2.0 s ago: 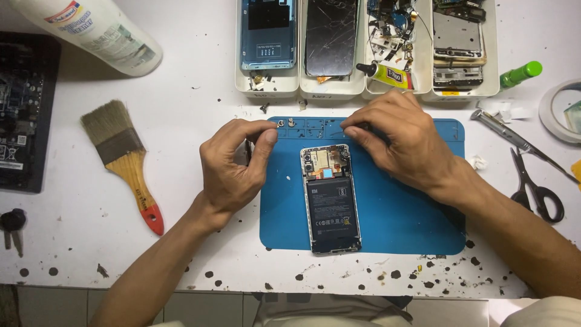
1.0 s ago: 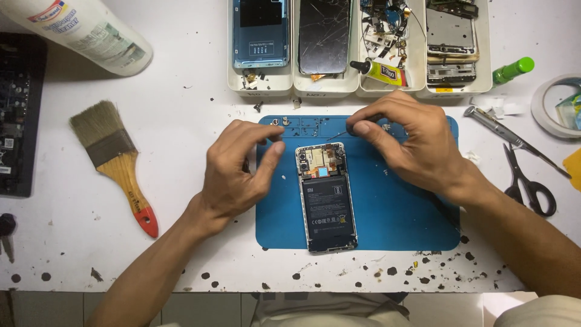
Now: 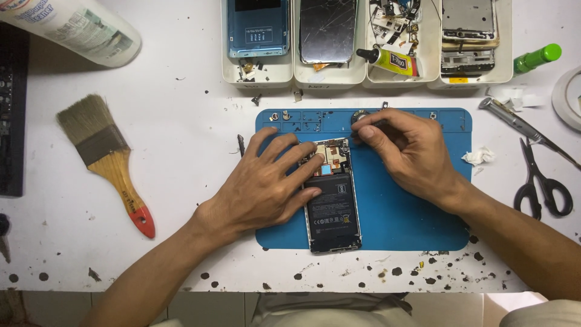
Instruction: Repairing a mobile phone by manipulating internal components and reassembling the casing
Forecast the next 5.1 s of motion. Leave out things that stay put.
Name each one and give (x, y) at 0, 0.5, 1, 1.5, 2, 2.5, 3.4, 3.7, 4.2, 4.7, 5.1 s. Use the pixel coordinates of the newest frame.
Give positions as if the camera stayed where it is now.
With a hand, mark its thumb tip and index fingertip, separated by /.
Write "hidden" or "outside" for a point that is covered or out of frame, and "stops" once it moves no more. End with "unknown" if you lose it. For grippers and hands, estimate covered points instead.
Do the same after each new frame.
small black screwdriver: (361, 134) (362, 135) (362, 135) (362, 136) (362, 137) (357, 139) (345, 139) (344, 141) hidden hidden hidden
right hand: (362, 132)/(355, 125) (358, 139)/(353, 134) (356, 140)/(352, 135) (356, 140)/(351, 135) (355, 140)/(350, 135) (352, 145)/(350, 137) (337, 144)/(338, 140) (333, 148)/(334, 139) (334, 148)/(319, 131) (337, 151)/(333, 147) (334, 146)/(329, 139)

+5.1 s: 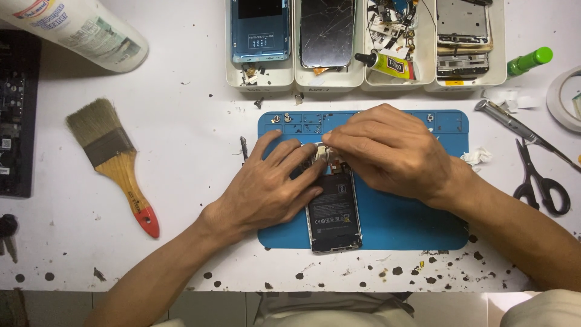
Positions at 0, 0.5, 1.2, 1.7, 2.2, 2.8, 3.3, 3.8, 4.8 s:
left hand: (322, 185)/(322, 159) (322, 187)/(325, 159) (321, 189)/(325, 165) (320, 188)/(322, 164) (320, 188)/(323, 164) (320, 187)/(324, 163) (322, 199)/(324, 161) (322, 201)/(325, 165) (325, 272)/(327, 257)
right hand: (333, 145)/(328, 139) (336, 148)/(332, 141) (336, 151)/(324, 153) (334, 146)/(327, 149) (334, 147)/(324, 149) (332, 155)/(322, 145) (326, 147)/(336, 145) (326, 147)/(331, 146) (353, 270)/(350, 244)

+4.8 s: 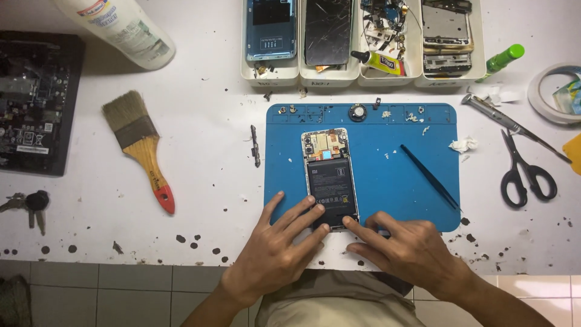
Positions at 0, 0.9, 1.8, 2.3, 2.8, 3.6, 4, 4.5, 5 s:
blue phone back cover: (271, 22) (271, 22) (271, 22) (271, 22) (267, 17) outside (298, 125) (323, 168) (332, 181)
L-shaped blue camera trim piece: outside outside outside outside (244, 123) (240, 117) stops
straight blue end cap strip: hidden hidden hidden outside (226, 107) (195, 66) (267, 103) (352, 146) (376, 104)
left hand: (324, 243)/(327, 229) (294, 223)/(292, 215) outside outside (224, 120)/(225, 115) (203, 88)/(204, 90) (287, 117)/(305, 114) (312, 158)/(319, 169) (327, 178)/(331, 189)
right hand: (351, 247)/(348, 220) (379, 205)/(371, 188) (388, 204)/(395, 177) (414, 211)/(419, 179) (274, 68)/(269, 30) outside (333, 185)/(320, 183) (351, 162)/(326, 132) (387, 99)/(371, 93)

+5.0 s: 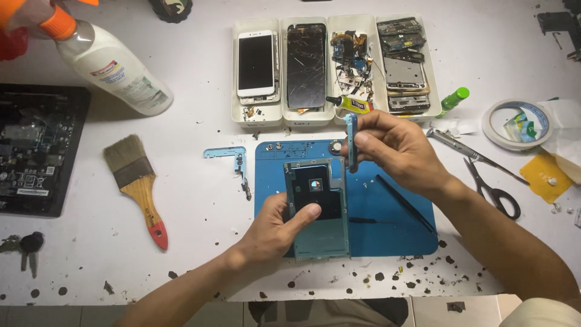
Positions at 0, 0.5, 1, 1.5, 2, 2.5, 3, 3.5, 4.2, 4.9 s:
blue phone back cover: (317, 209) (327, 226) (327, 230) (328, 228) (328, 231) (328, 224) (327, 222) (324, 222) (281, 169) (284, 177)
straight blue end cap strip: (351, 141) (346, 151) (352, 172) (337, 178) (335, 186) (335, 178) (330, 180) (325, 177) (369, 197) (335, 223)
left hand: (313, 206)/(318, 217) (327, 221)/(338, 206) (329, 217)/(338, 217) (327, 215)/(337, 211) (327, 216)/(335, 213) (325, 212)/(332, 208) (325, 212)/(328, 212) (320, 210)/(330, 196) (281, 170)/(270, 146) (279, 191)/(260, 158)
right hand: (360, 137)/(346, 131) (356, 167)/(345, 150) (374, 182)/(350, 173) (340, 185)/(329, 165) (334, 191)/(322, 176) (334, 193)/(319, 164) (325, 187)/(319, 169) (327, 183)/(314, 165) (366, 204)/(368, 196) (336, 224)/(339, 218)

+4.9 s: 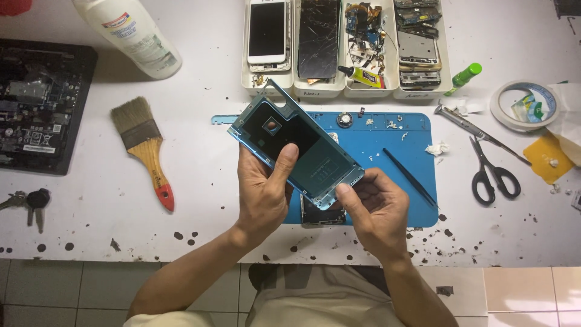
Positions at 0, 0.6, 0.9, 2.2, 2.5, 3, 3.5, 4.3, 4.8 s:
blue phone back cover: (292, 141) (286, 152) (287, 156) (301, 150) (299, 152) (222, 176) (224, 183) (301, 172) (307, 173)
L-shaped blue camera trim piece: (225, 119) (225, 119) (225, 119) (225, 119) (225, 119) (225, 119) (228, 117) (301, 118) (308, 120)
straight blue end cap strip: (340, 188) (340, 189) (341, 188) (347, 192) (344, 193) (258, 218) (247, 225) (310, 220) (311, 223)
left hand: (289, 149)/(271, 117) (282, 169)/(253, 136) (279, 165)/(250, 136) (327, 198)/(305, 163) (323, 200)/(303, 180) (253, 218)/(213, 177) (242, 223)/(198, 175) (308, 216)/(274, 157) (309, 219)/(280, 160)
right hand: (342, 187)/(344, 184) (340, 189)/(343, 183) (339, 188)/(345, 184) (359, 189)/(350, 186) (356, 185)/(348, 191) (312, 169)/(305, 144) (244, 116)/(250, 110) (305, 114)/(304, 117) (320, 127)/(284, 113)

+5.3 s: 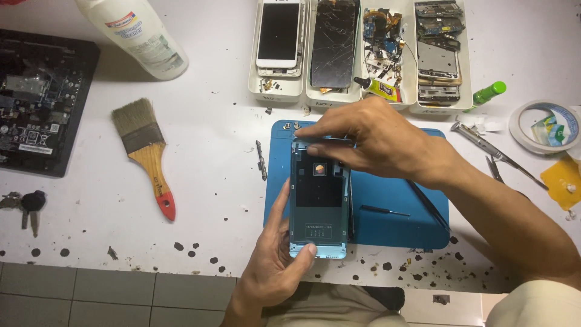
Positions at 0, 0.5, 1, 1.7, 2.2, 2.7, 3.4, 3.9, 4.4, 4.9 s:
blue phone back cover: (320, 197) (317, 200) (319, 205) (320, 209) (318, 205) (324, 192) (349, 190) (336, 202) (331, 192) (329, 189)
L-shaped blue camera trim piece: (325, 145) (320, 149) (322, 155) (323, 161) (326, 157) (337, 147) (377, 149) (343, 156) (327, 154) (326, 152)
straight blue end cap strip: (319, 251) (317, 255) (320, 257) (319, 260) (315, 253) (309, 238) hidden hidden hidden hidden
left hand: (315, 246)/(289, 181) (314, 249)/(287, 182) (316, 250)/(289, 186) (318, 255)/(293, 187) (315, 249)/(288, 183) (313, 237)/(300, 192) (339, 234)/(340, 233) (353, 243)/(360, 237) (356, 240)/(365, 225) (350, 250)/(354, 221)
right hand: (310, 154)/(295, 136) (309, 154)/(298, 139) (307, 158)/(300, 144) (307, 163)/(301, 152) (341, 147)/(317, 139) (337, 157)/(340, 124) (375, 149)/(349, 125) (346, 155)/(330, 146) (332, 152)/(317, 134) (331, 150)/(319, 140)

